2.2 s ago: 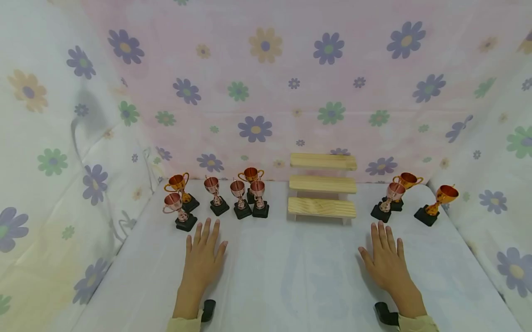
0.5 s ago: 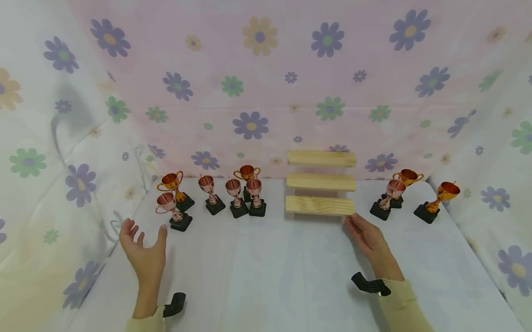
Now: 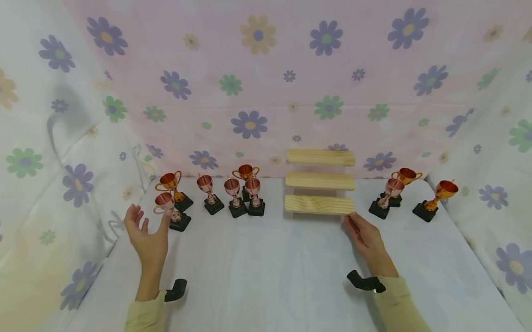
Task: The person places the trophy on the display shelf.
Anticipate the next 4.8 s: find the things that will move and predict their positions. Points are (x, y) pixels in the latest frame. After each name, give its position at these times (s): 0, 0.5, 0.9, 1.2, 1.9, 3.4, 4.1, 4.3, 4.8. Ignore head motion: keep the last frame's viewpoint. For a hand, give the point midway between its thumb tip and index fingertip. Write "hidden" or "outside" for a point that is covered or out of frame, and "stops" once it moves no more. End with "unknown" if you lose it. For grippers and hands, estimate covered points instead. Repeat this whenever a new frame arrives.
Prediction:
rose-gold trophy with black base: (171, 210) (171, 210) (173, 210) (173, 210) (192, 213) (322, 172) (329, 141) (331, 139) (346, 139)
left hand: (147, 207) (153, 203) (159, 200) (161, 199) (181, 202) (318, 161) (326, 126) (330, 124) (344, 124)

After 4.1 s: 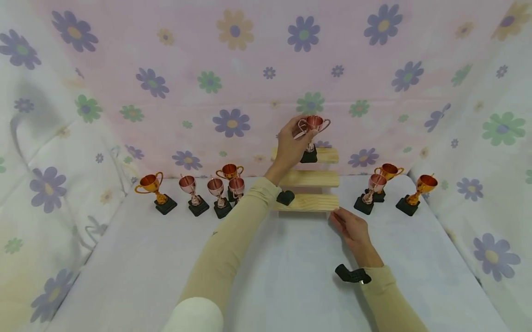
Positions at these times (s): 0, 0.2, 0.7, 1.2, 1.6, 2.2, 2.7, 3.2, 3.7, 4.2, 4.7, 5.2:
rose-gold trophy with black base: (312, 138) (314, 137) (329, 136) (332, 135) stops
left hand: (308, 124) (312, 121) (326, 121) (331, 121) (332, 120) (311, 133) (259, 226) (177, 239) (128, 206) (139, 184) (148, 178) (147, 179)

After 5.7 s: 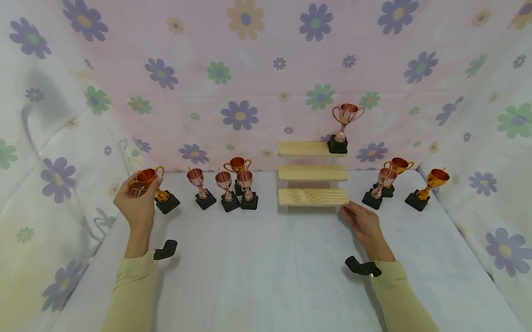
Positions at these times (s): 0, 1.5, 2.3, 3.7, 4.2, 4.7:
gold trophy with black base: (156, 189) (227, 177) (302, 143) (316, 129) stops
left hand: (147, 173) (224, 167) (304, 132) (320, 112) (309, 121) (293, 191)

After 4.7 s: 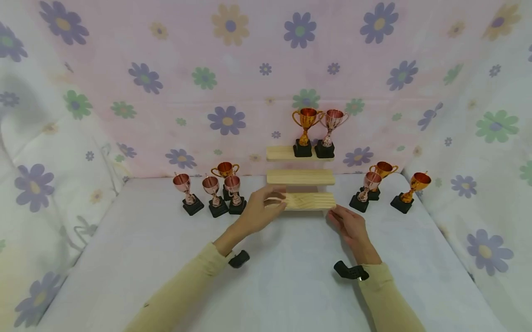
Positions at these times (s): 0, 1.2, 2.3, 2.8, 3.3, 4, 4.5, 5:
rose-gold trophy with black base: (187, 194) (187, 194) (190, 193) (189, 194) (183, 196) (170, 201) (188, 195) (230, 186)
left hand: (281, 195) (150, 199) (177, 176) (181, 182) (175, 186) (162, 191) (181, 185) (225, 178)

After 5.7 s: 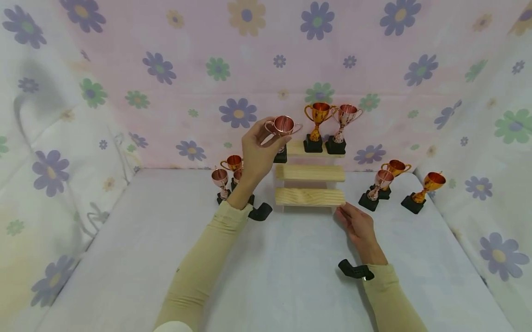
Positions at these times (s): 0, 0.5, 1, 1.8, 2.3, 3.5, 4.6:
rose-gold trophy with black base: (282, 138) (283, 134) (286, 131) (291, 128) stops
left hand: (278, 129) (279, 122) (281, 116) (289, 114) (289, 114) (257, 229) (209, 181)

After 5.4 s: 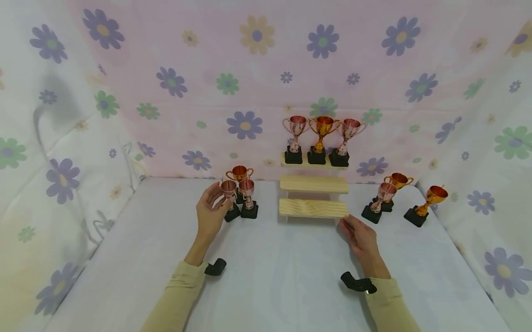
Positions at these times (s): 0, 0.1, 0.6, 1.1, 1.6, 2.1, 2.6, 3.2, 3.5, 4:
rose-gold trophy with black base: (230, 200) (230, 201) (228, 202) (226, 205) (223, 208) (226, 218) (249, 223) (309, 203) (322, 184) (319, 170)
left hand: (221, 191) (220, 190) (218, 189) (220, 194) (218, 199) (221, 207) (247, 214) (308, 195) (323, 175) (319, 159)

